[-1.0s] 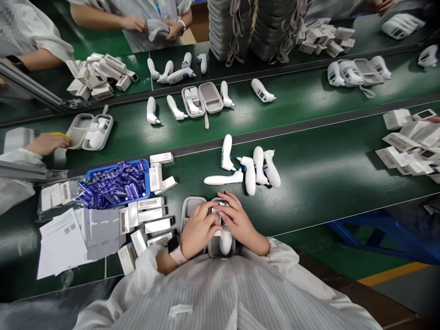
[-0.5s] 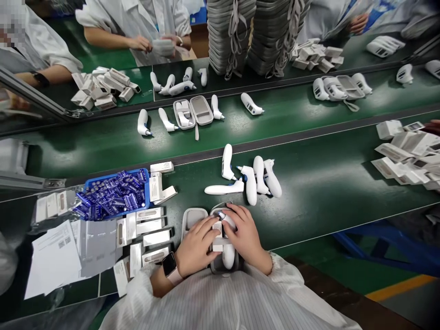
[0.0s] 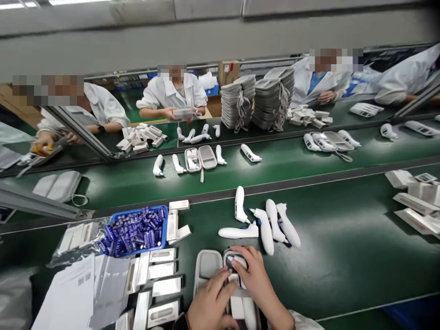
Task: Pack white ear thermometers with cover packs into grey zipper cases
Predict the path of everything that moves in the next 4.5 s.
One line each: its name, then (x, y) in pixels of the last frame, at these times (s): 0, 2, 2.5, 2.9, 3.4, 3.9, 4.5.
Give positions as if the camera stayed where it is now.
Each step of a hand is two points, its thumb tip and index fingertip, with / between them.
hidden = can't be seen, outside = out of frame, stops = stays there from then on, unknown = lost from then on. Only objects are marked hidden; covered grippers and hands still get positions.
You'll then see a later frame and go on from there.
grey zipper case: (222, 282) (169, 181) stops
white ear thermometer: (247, 303) (240, 143) stops
white cover pack box: (236, 307) (236, 147) stops
white ear thermometer: (238, 233) (238, 233) (238, 233) (238, 233) (231, 242) (201, 214) (200, 213)
white ear thermometer: (311, 142) (311, 142) (311, 142) (265, 141) (285, 201) (228, 239) (217, 223)
right hand: (234, 255)/(229, 247) (247, 150)/(248, 148) (278, 168)/(276, 165) (261, 148)/(265, 142) (296, 202)/(288, 183) (222, 217)/(218, 213) (220, 224)/(213, 215)

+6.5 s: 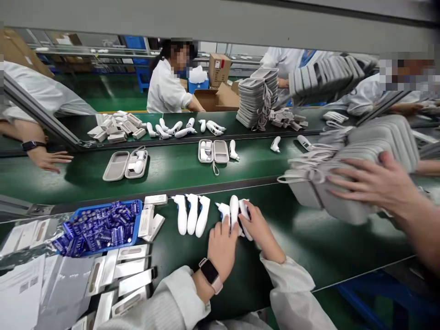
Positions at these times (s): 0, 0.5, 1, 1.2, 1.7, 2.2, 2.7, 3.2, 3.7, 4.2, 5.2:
white ear thermometer: (225, 215) (210, 219) stops
white ear thermometer: (234, 213) (221, 212) stops
white ear thermometer: (245, 218) (231, 213) stops
white ear thermometer: (233, 149) (233, 149) (222, 155) (226, 171) outside outside (303, 317) (344, 283) (235, 279) (212, 278) (217, 298)
white cover pack box: (135, 282) (135, 282) (135, 284) (139, 284) (167, 293) (198, 302) (280, 294) (319, 264) (226, 273) (209, 285) (210, 307)
grey zipper case: hidden hidden hidden hidden (258, 242) (258, 242) (258, 242) (286, 293) (203, 311) (196, 325) (197, 327)
left hand: (232, 237)/(239, 224) (204, 248)/(212, 235) (137, 273)/(141, 261) (141, 286)/(141, 270) (154, 275)/(161, 260) outside (261, 323)/(269, 304) outside outside (207, 324)/(207, 327) (206, 326)/(206, 323)
right hand: (241, 213)/(243, 201) (230, 170)/(228, 165) (223, 158)/(227, 153) (235, 171)/(232, 163) outside/(207, 308) outside/(217, 310) (290, 291)/(278, 264) (331, 264)/(315, 236) (231, 265)/(229, 249) (208, 278)/(208, 258) (218, 279)/(219, 268)

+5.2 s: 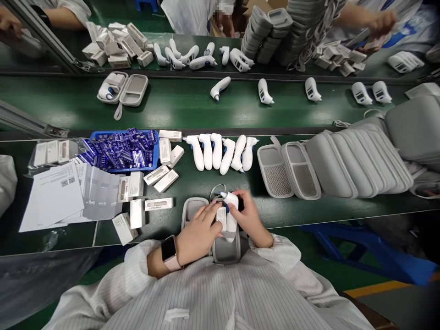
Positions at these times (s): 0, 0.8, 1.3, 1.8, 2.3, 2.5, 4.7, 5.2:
white ear thermometer: (231, 213) (231, 236) (201, 63) (137, 84) (111, 68) (111, 68) (111, 68) hidden
white cover pack box: (221, 220) (223, 252) (174, 95) (128, 90) (101, 75) (101, 75) (101, 75) hidden
grey zipper case: (212, 229) (210, 231) (173, 97) (121, 87) (96, 72) (96, 72) (96, 72) hidden
white ear thermometer: (220, 88) (220, 88) (220, 88) (220, 88) (220, 88) (152, 79) hidden hidden
white ear thermometer: (265, 92) (265, 92) (265, 92) (265, 92) (265, 92) (265, 92) (205, 81) (207, 77)
white ear thermometer: (312, 90) (312, 90) (312, 90) (312, 90) (312, 90) (312, 90) (312, 90) (261, 39)
left hand: (218, 230)/(218, 229) (231, 260)/(232, 221) (160, 201)/(160, 176) (157, 191)/(162, 180) (171, 160)/(167, 149) (167, 163)/(171, 145) (211, 83)/(205, 80) (227, 77)/(220, 80)
right hand: (229, 204)/(232, 196) (234, 234)/(235, 218) (221, 108)/(224, 88) (150, 100)/(150, 95) (180, 93)/(167, 84) (167, 88)/(160, 80) unknown

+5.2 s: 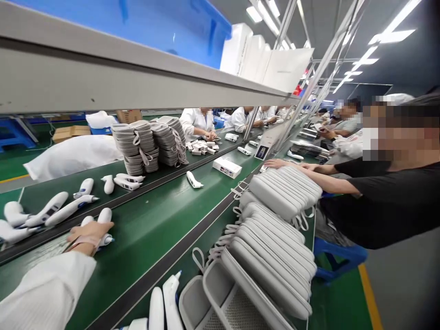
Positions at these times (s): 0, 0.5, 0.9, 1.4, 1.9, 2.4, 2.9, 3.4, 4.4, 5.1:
grey zipper case: (210, 303) (210, 303) (210, 303) (226, 316) outside hidden hidden hidden hidden hidden
white ear thermometer: (87, 226) (27, 319) outside outside stops
white ear thermometer: (103, 223) outside outside outside stops
left hand: (116, 215)/(108, 221) outside outside outside outside unknown

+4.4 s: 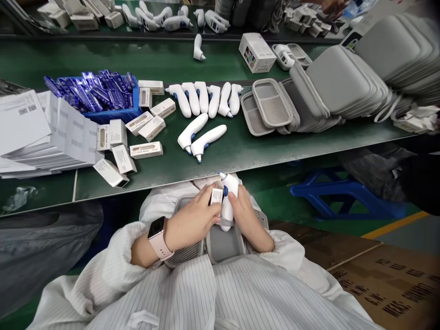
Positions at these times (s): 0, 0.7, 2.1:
white ear thermometer: (228, 198) (234, 197) (233, 211)
white cover pack box: (217, 198) (222, 208) (222, 223)
grey zipper case: (210, 234) (210, 234) (209, 225)
right hand: (231, 191)/(227, 187) (228, 191)/(236, 178) (226, 202)/(223, 196)

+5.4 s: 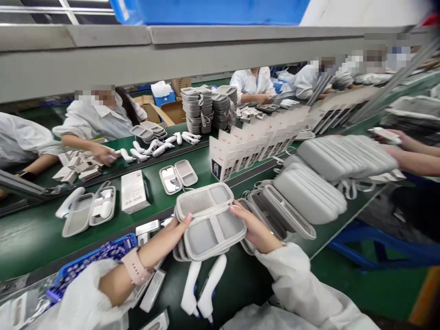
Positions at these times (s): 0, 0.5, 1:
stack of open grey cases: (210, 222) (273, 220) (271, 213)
left hand: (192, 215)/(193, 211) (254, 199)/(247, 200) (246, 188)/(239, 185)
right hand: (230, 205)/(226, 197) (295, 224)/(285, 214) (289, 228)/(298, 210)

